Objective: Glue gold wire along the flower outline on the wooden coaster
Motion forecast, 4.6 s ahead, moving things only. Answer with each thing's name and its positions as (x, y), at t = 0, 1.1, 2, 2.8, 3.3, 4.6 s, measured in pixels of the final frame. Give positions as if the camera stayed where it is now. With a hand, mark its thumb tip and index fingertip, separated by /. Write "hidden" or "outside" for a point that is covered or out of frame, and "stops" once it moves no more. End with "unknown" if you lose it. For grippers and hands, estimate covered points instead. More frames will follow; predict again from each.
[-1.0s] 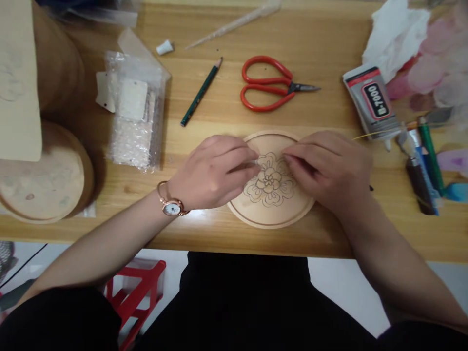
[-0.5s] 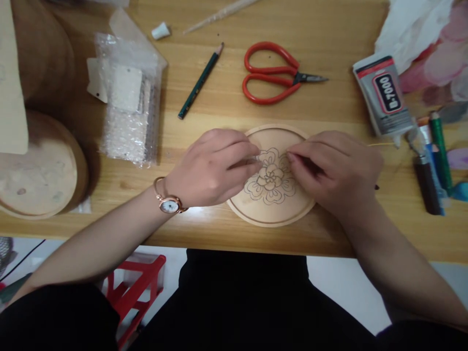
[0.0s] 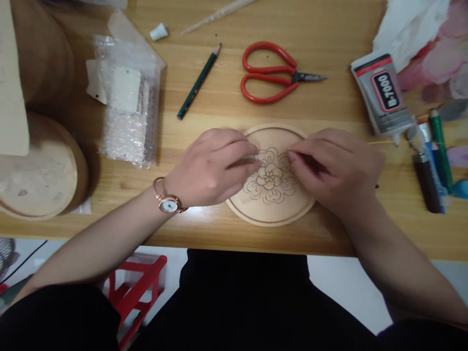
thin gold wire: (370, 143) (369, 143) (371, 148) (362, 145) (371, 146) (370, 165)
left hand: (248, 177)/(261, 169) (250, 190)/(267, 176) (253, 189)/(265, 176) (254, 189)/(265, 179) (259, 187)/(264, 180) (259, 187)/(265, 181)
right hand: (292, 154)/(287, 155) (291, 153)/(285, 158) (280, 161)/(280, 159) (277, 161)/(279, 167) (284, 164)/(276, 165) (282, 169)/(274, 171)

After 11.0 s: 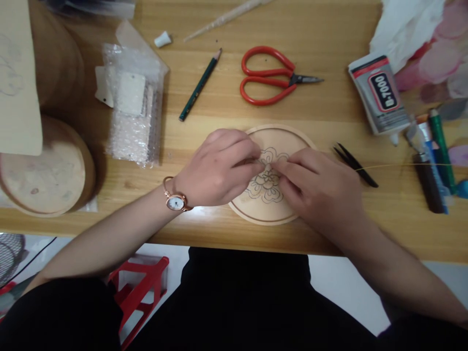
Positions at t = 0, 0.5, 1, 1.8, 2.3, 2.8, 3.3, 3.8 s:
left hand: (253, 174)/(263, 170) (251, 171)/(265, 172) (252, 171)/(265, 172) (252, 174)/(265, 174) (254, 180)/(265, 178) (259, 183)/(271, 178) (260, 181)/(264, 179) (262, 182)/(262, 179)

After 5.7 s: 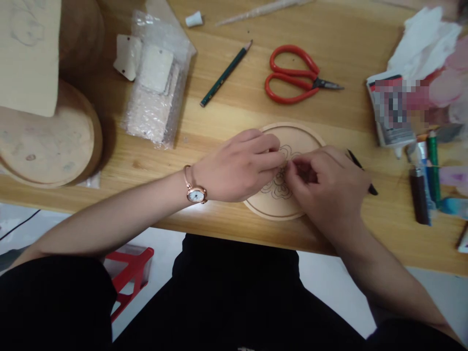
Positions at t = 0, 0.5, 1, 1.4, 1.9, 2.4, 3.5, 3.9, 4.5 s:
left hand: (278, 173)/(273, 175) (279, 173)/(273, 176) (275, 175)/(279, 177) (274, 169)/(281, 175) (275, 169)/(280, 172) (276, 170)/(280, 170) (274, 171)/(280, 170) (275, 170)/(279, 168) (277, 170)/(278, 173)
right hand: (292, 162)/(292, 169) (293, 161)/(292, 169) (296, 164)/(285, 164) (297, 160)/(288, 167) (298, 162)/(289, 162) (299, 167)/(292, 164) (298, 166)/(284, 161) (297, 167)/(285, 163) (298, 169)/(290, 167)

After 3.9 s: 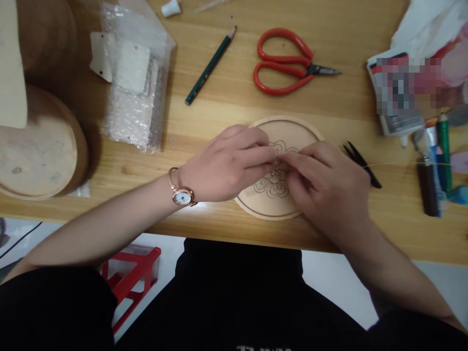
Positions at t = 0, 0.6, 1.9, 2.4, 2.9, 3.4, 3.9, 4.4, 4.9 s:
left hand: (268, 169)/(273, 166) (270, 169)/(272, 171) (273, 170)/(272, 171) (271, 175)/(272, 173) (269, 172)/(262, 173) (270, 172)/(275, 170) (270, 171)/(274, 167) (271, 168)/(278, 159) (271, 171)/(283, 162)
right hand: (292, 164)/(280, 160) (293, 166)/(284, 164) (292, 165)/(285, 170) (292, 164)/(288, 172) (294, 165)/(290, 177) stops

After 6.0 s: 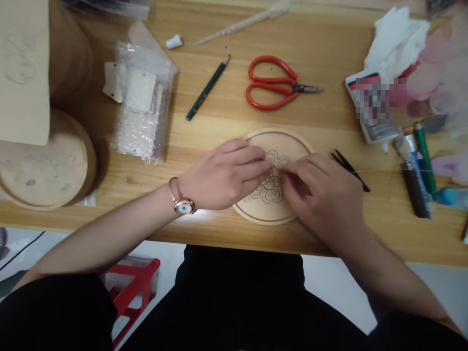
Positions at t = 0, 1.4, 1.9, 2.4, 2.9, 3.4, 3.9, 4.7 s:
thin gold wire: (364, 173) (367, 182) (363, 183) (357, 191) (358, 195) (346, 182) (344, 179) (363, 190)
right hand: (286, 174)/(281, 173) (282, 169)/(286, 171) (283, 172)/(285, 175) (280, 172)/(280, 177) (284, 180)/(275, 175) (283, 179)/(274, 174) (284, 176)/(274, 176) (292, 183)/(291, 165)

